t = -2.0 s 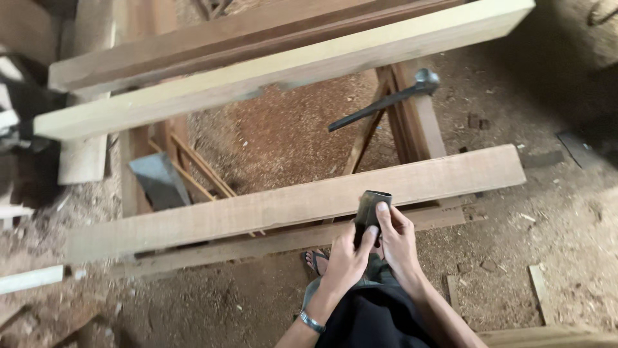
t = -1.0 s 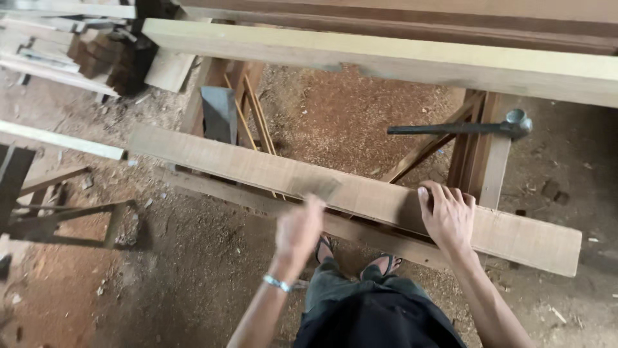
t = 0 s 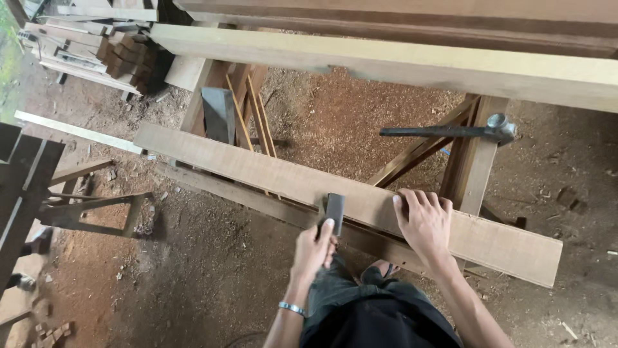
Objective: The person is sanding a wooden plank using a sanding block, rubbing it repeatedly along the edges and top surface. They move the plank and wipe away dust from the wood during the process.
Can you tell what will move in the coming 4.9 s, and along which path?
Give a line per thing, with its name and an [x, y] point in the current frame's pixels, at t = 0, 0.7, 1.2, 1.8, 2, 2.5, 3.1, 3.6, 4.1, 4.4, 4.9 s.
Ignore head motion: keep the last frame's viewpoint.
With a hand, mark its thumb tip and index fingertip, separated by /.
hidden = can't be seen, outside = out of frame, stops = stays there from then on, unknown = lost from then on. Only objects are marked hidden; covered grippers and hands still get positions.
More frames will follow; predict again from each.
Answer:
dark sandpaper sheet: [334, 213] [347, 217] [332, 204] [528, 267] [561, 313] outside [575, 319] [526, 298] [459, 243] [425, 224] [417, 237]
small paintbrush: [323, 217] [335, 221] [318, 205] [407, 235] [444, 214] [420, 170] [381, 177] [287, 105] [213, 90] [221, 113] hidden
left hand: [324, 215]/[328, 234] [328, 219]/[328, 238] [326, 216]/[324, 235] [398, 237]/[394, 255] [437, 225]/[437, 212] [414, 181]/[409, 168] [379, 185]/[375, 171] [290, 116]/[286, 98] [222, 100]/[215, 101] [231, 128]/[221, 126] [233, 140]/[224, 132]
right hand: [397, 195]/[404, 189] [396, 196]/[402, 191] [396, 197]/[404, 190] [512, 266]/[512, 259] [592, 328]/[569, 304] outside [575, 335]/[572, 330] [496, 304]/[524, 306] [463, 257]/[480, 251] [426, 232]/[433, 231] [421, 248]/[427, 245]

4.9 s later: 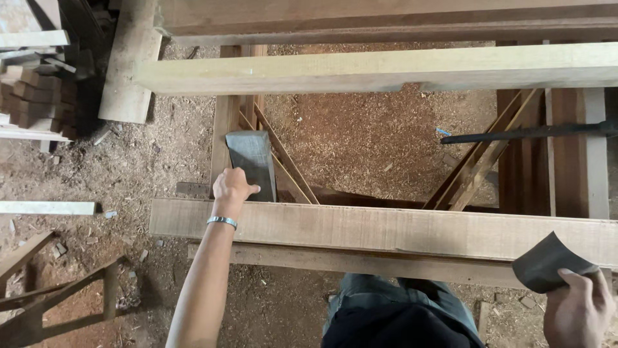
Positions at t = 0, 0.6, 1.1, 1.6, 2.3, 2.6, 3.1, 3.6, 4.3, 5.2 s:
dark sandpaper sheet: [551, 264] [540, 270] [463, 279] [565, 258] [564, 242] outside outside outside outside outside
left hand: [260, 190]/[242, 182] [277, 156]/[265, 163] [461, 289]/[455, 258] [386, 236]/[368, 195] [373, 216]/[371, 202] [376, 217]/[373, 205] [385, 220]/[378, 213] [376, 215]/[371, 214] [377, 208]/[372, 210] [376, 213]/[371, 215]
right hand: [563, 276]/[570, 272] [553, 283]/[555, 279] [463, 288]/[463, 268] [581, 246]/[560, 227] [575, 252]/[583, 234] outside outside outside outside/[607, 232] [589, 267]/[600, 233]

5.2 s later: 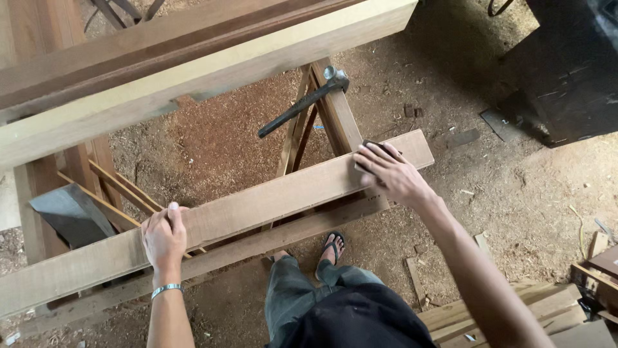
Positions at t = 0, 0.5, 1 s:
dark sandpaper sheet: [377, 158] [416, 144] [410, 148]
right hand: [362, 178]/[360, 150] [408, 149]/[402, 132] [401, 150]/[401, 140]

